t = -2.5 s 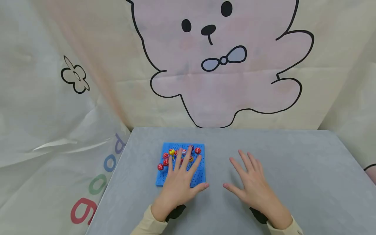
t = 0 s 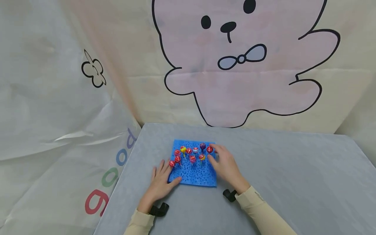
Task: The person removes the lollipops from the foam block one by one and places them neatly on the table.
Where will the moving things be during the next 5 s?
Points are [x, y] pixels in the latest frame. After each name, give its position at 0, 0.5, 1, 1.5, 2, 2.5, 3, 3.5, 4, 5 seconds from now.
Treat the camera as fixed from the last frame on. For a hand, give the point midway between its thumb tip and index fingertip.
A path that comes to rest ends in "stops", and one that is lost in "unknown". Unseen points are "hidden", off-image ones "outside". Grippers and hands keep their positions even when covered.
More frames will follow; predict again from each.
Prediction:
red lollipop: [210, 149] [210, 150] [210, 151] [210, 151] [210, 152] [210, 152] [211, 147] [215, 146] [222, 145] [222, 147]
right hand: [211, 151] [211, 152] [211, 152] [212, 152] [212, 153] [211, 153] [212, 148] [216, 147] [223, 145] [223, 147]

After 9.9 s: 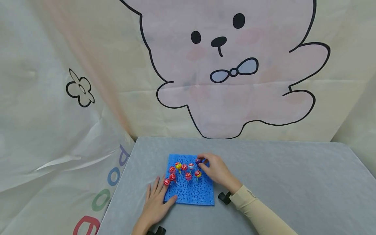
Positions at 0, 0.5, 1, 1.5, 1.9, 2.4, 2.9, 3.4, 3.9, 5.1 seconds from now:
purple lollipop: [198, 161] [198, 162] [198, 159] [199, 158] [203, 157] [209, 158] [221, 158] [232, 160] [232, 160] [226, 161]
right hand: [200, 163] [199, 164] [200, 162] [201, 159] [205, 158] [212, 159] [224, 160] [235, 160] [235, 161] [228, 162]

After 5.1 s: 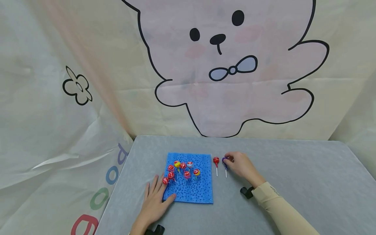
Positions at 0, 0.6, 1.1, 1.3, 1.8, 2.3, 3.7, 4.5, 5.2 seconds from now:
right hand: [227, 160] [227, 161] [228, 161] [229, 160] [229, 159] [229, 159] [199, 175] [197, 174] [195, 170]

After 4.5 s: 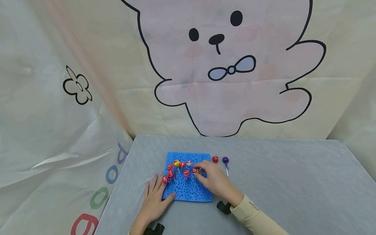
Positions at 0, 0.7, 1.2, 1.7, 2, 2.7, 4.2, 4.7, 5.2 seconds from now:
orange lollipop with green stick: [196, 171] [194, 166] [196, 165] [201, 164] [206, 163] [223, 161] [243, 157] [242, 159] [242, 160]
right hand: [196, 173] [195, 169] [196, 168] [202, 167] [207, 166] [225, 163] [244, 157] [244, 158] [244, 160]

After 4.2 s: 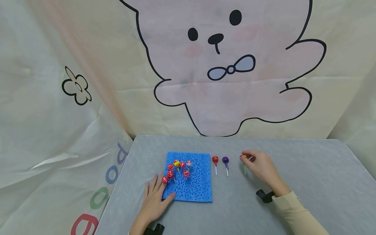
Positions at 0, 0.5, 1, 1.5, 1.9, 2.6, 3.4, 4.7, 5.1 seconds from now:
right hand: [244, 157] [244, 158] [244, 160] [243, 162] [243, 160] [243, 149] [235, 152] [194, 163] [190, 164]

